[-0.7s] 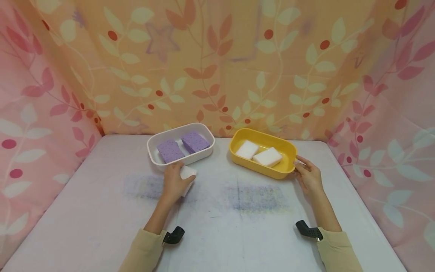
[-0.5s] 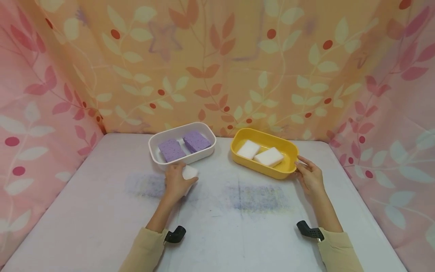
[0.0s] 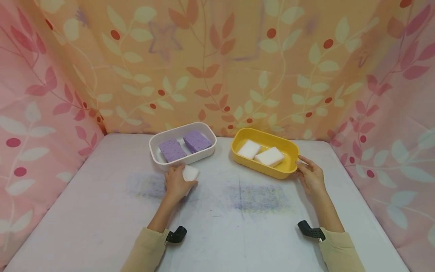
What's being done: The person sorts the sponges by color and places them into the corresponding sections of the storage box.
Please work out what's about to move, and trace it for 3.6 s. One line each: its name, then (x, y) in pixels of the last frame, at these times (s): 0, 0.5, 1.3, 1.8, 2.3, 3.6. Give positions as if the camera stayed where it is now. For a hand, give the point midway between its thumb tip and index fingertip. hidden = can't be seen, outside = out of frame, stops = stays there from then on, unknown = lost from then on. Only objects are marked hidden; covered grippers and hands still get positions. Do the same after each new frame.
white sponge: (190, 177) (190, 176) (194, 173) (198, 170) (210, 166) (241, 151)
left hand: (188, 174) (188, 175) (192, 173) (198, 171) (210, 167) (242, 152)

